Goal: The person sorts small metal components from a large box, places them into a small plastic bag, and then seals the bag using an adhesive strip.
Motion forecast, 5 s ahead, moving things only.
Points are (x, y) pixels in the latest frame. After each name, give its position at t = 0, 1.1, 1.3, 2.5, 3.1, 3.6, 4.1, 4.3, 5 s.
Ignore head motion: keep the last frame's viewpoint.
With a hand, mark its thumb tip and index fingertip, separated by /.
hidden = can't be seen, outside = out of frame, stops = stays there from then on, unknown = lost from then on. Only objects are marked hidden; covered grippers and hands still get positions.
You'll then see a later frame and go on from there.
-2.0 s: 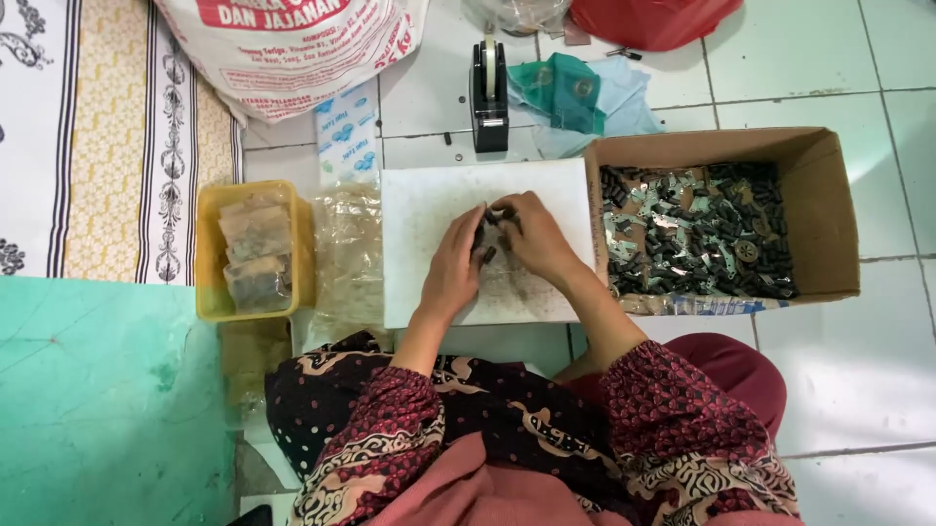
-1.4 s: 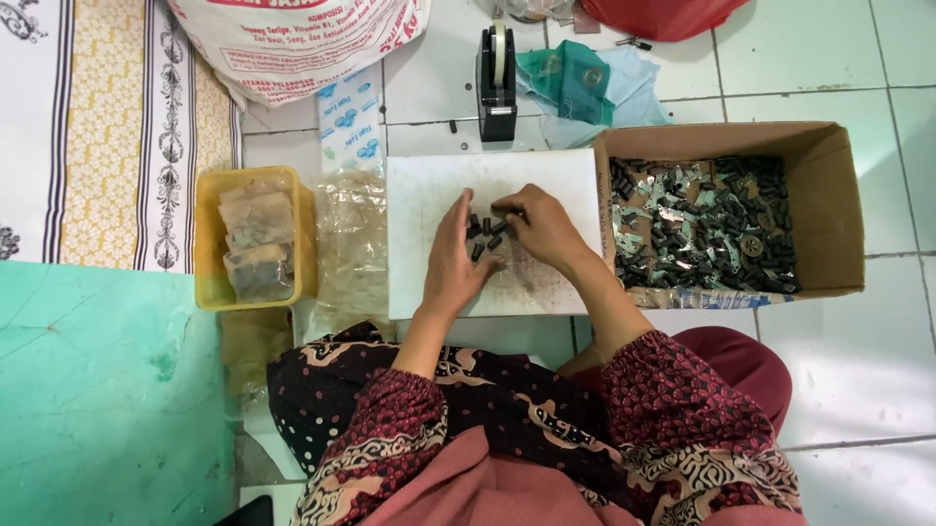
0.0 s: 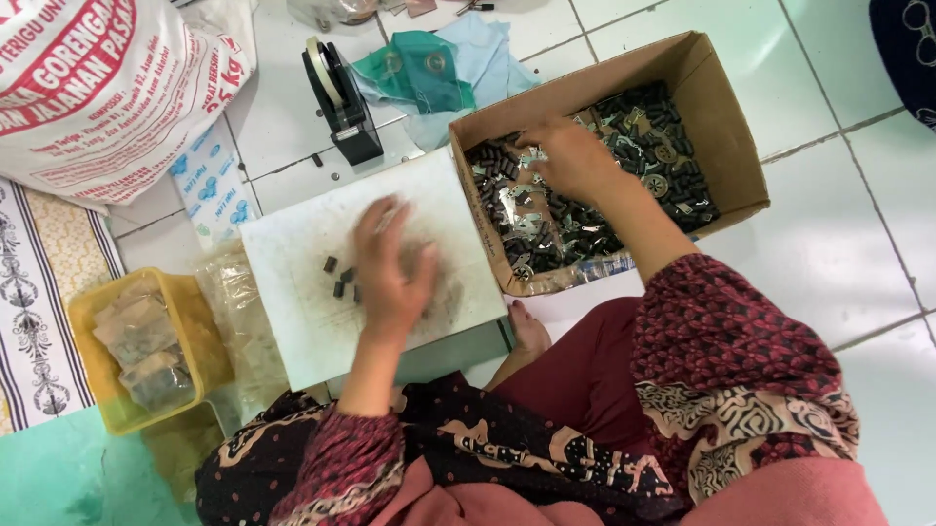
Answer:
left hand: (435, 241)/(411, 204) (524, 207)/(536, 192) (525, 199)/(532, 189) (518, 197)/(524, 199) (544, 186)/(555, 181) (546, 186)/(554, 175) (549, 189)/(557, 178) (552, 183)/(559, 174) (540, 187)/(543, 179)
right hand: (532, 169)/(522, 145) (588, 194)/(580, 169) (588, 180)/(589, 162) (636, 188)/(633, 175) (636, 181)/(632, 157) (592, 180)/(576, 170) (596, 185)/(591, 168) (607, 193)/(602, 181) (593, 202)/(587, 179)

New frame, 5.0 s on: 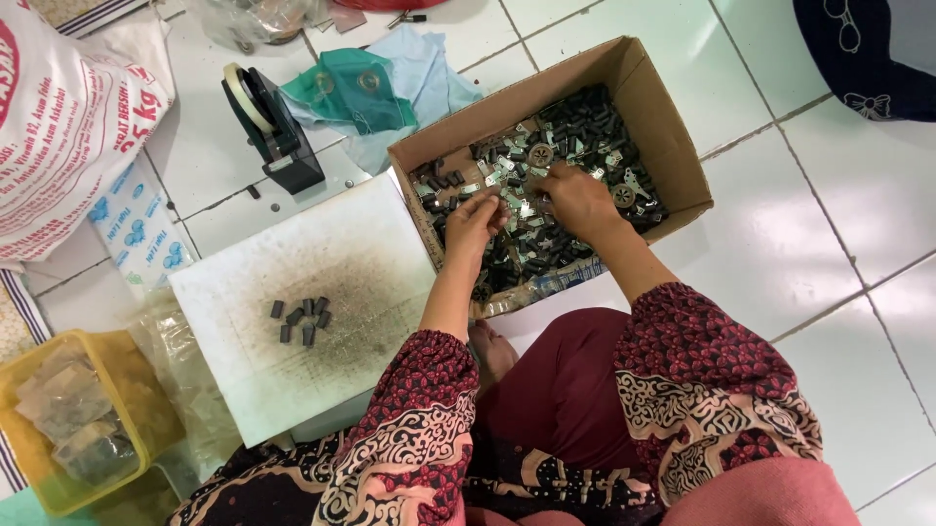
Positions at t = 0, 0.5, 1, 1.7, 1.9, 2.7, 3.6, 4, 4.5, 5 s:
right hand: (548, 211)/(540, 188) (537, 210)/(533, 194) (544, 190)/(547, 179) (557, 205)/(560, 191) (528, 200)/(524, 191) (537, 195)/(531, 187) (560, 212)/(563, 206) (520, 200)/(519, 190) (552, 229)/(561, 215) (553, 212)/(546, 200)

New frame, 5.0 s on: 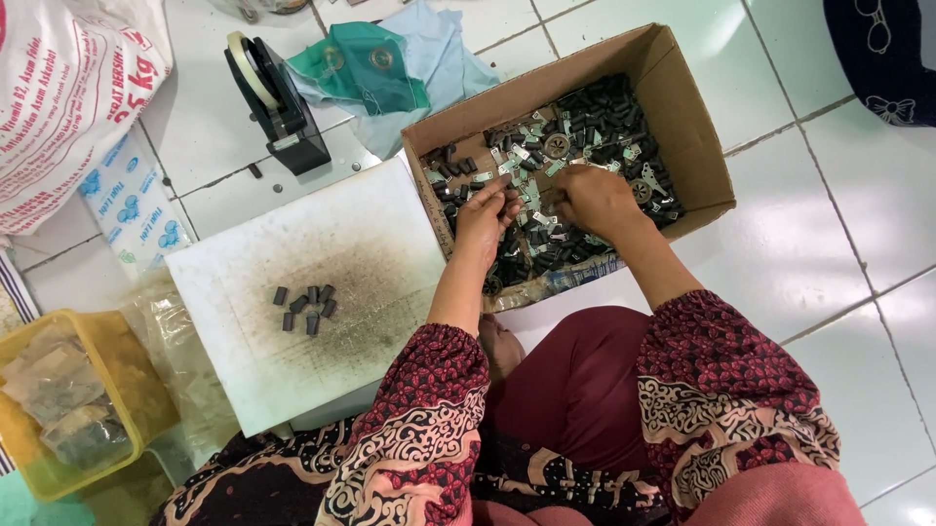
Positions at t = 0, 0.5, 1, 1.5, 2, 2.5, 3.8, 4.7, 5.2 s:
pile of small black cylindrical parts: (306, 307) (306, 307) (306, 307) (306, 307) (306, 307) (296, 279) (302, 284) (321, 280) (321, 280)
left hand: (498, 196)/(504, 179) (497, 193)/(504, 177) (497, 194)/(503, 176) (505, 190)/(508, 169) (295, 285)/(319, 257) (295, 295)/(291, 262) (292, 299)/(258, 258) (401, 121)/(408, 123) (290, 262)/(294, 244)
right hand: (565, 206)/(558, 193) (540, 222)/(534, 208) (542, 239)/(540, 223) (557, 223)/(552, 211) (389, 271)/(369, 263) (331, 278)/(305, 257) (351, 266)/(281, 225) (481, 161)/(462, 135) (472, 164)/(450, 149)

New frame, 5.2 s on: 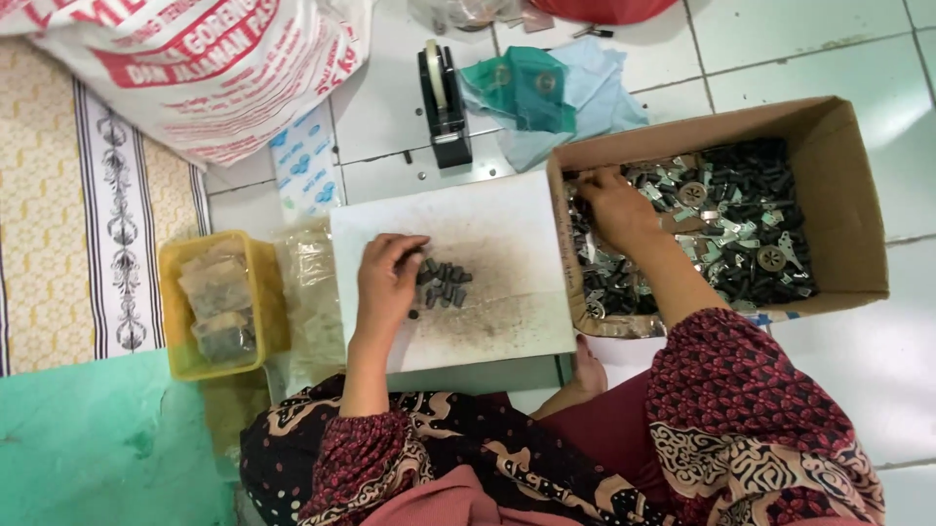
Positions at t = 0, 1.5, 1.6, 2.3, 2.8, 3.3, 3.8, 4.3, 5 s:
pile of small black cylindrical parts: (442, 283) (442, 283) (442, 283) (440, 280) (448, 275) (454, 269) (446, 273) (450, 280) (450, 280)
left hand: (419, 258)/(428, 243) (395, 256)/(400, 229) (403, 273)/(402, 242) (420, 283)/(413, 245) (433, 303)/(416, 260) (430, 291)/(435, 266) (399, 294)/(407, 262) (578, 276)/(586, 249) (576, 231)/(578, 229)
right hand: (597, 210)/(578, 192) (514, 251)/(498, 226) (470, 266)/(456, 242) (448, 257)/(438, 254) (464, 276)/(443, 246) (464, 280)/(444, 242) (475, 271)/(451, 243) (598, 205)/(592, 191) (627, 238)/(612, 215)

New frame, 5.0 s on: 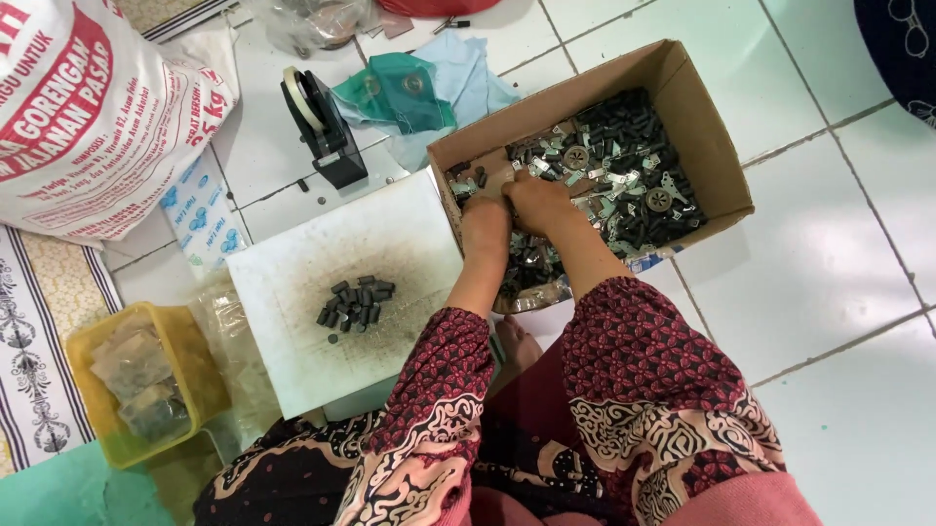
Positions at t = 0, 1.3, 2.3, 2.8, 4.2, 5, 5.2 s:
small clear plastic bag: hidden hidden hidden hidden hidden (107, 483) (101, 506)
left hand: (482, 218)/(483, 216) (380, 317)/(372, 310) (375, 323)/(323, 291) (282, 350)/(268, 305) (260, 386)/(251, 376) outside/(105, 510) outside
right hand: (524, 214)/(506, 195) (402, 258)/(391, 247) (364, 292)/(354, 280) (376, 275)/(359, 266) (250, 362)/(245, 356) (138, 414)/(122, 407) (164, 423)/(131, 411)

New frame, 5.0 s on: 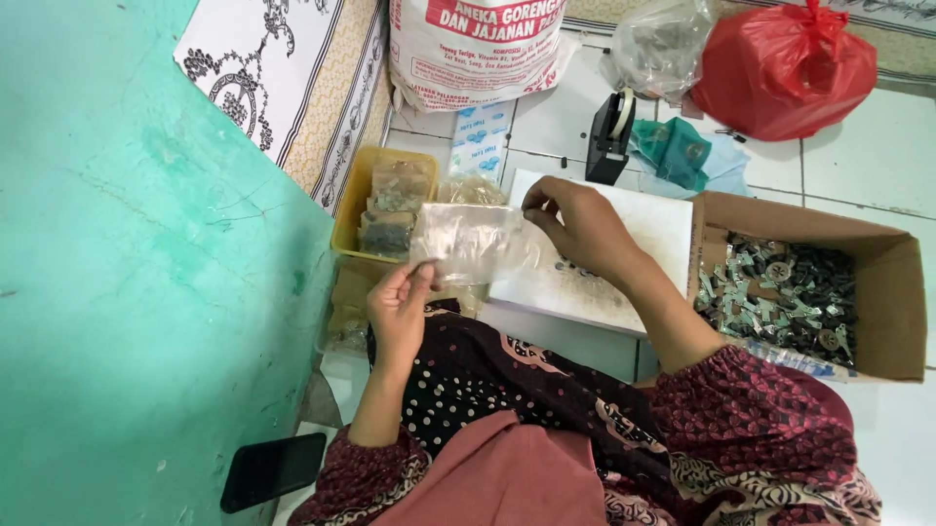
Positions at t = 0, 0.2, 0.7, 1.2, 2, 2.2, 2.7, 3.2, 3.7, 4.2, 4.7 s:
small clear plastic bag: (468, 244) (476, 252) (534, 264) (555, 247) (583, 251) (591, 254) (592, 257) (581, 262) (569, 268) (567, 264) (561, 243)
left hand: (431, 266)/(439, 261) (449, 253)/(448, 258) (563, 279)/(531, 254) (553, 237)/(547, 234) (579, 243)/(572, 239) (590, 246)/(584, 242) (590, 247)/(585, 244) (579, 235)/(582, 235) (569, 233)/(568, 234) (562, 230)/(562, 226) (551, 220)/(550, 215)
right hand: (533, 219)/(530, 208) (546, 235)/(542, 213) (546, 250)/(548, 244) (607, 232)/(604, 226) (617, 287)/(617, 268) (617, 292)/(620, 271) (626, 284)/(635, 268) (600, 246)/(600, 226) (596, 251)/(584, 241) (596, 236)/(588, 229) (585, 275)/(591, 239)

